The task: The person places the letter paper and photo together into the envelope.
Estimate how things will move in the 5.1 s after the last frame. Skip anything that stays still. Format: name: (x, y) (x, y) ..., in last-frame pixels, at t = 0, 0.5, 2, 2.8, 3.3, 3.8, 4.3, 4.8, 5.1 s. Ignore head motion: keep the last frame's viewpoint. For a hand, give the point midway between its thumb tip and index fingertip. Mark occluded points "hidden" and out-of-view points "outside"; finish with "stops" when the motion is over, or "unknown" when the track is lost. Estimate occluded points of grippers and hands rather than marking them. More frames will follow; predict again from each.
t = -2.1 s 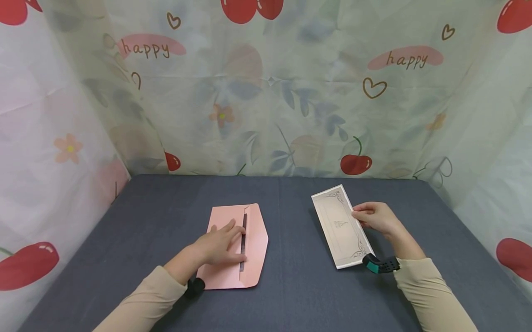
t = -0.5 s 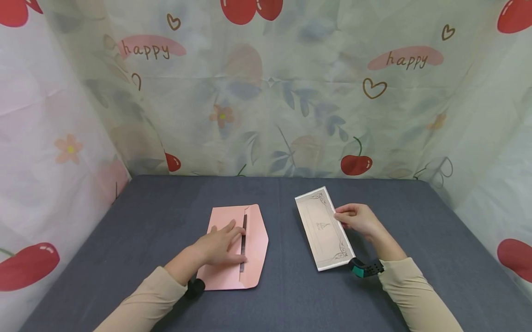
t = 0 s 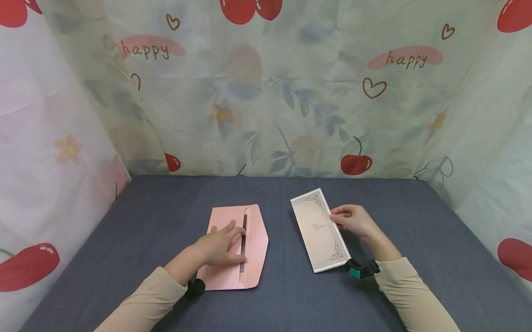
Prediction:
cream letter paper folded with photo: (320, 230) (315, 231) (298, 234) (292, 235) (288, 236) (283, 237) (277, 238) (273, 238) (271, 238)
right hand: (328, 213) (322, 214) (307, 217) (300, 218) (296, 219) (291, 219) (288, 220) (285, 221) (283, 222)

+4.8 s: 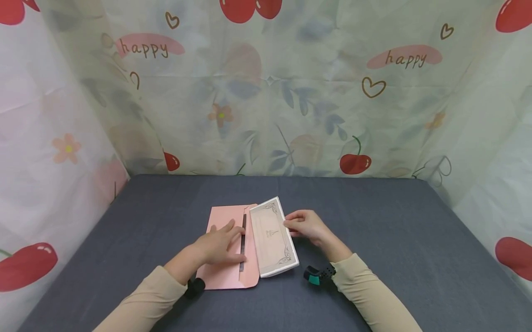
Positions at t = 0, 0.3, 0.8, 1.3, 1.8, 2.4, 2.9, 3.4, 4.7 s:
cream letter paper folded with photo: (273, 237) (270, 237) (265, 238) (262, 238) (262, 238) (261, 236) (258, 239) (254, 241) (253, 242)
right hand: (284, 220) (282, 221) (278, 221) (275, 223) (274, 222) (272, 219) (270, 224) (267, 227) (266, 223)

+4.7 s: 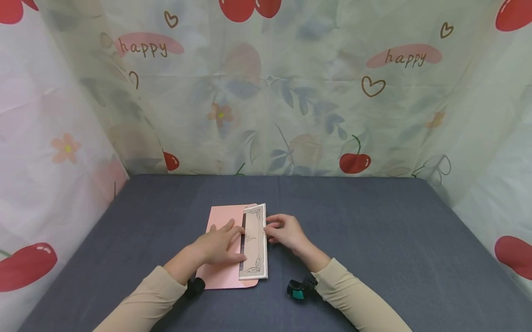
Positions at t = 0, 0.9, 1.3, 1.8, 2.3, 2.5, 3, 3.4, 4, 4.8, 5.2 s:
right hand: (266, 223) (261, 224) (260, 224) (258, 225) (257, 226) (256, 227) (254, 227) (253, 228) (250, 229) stops

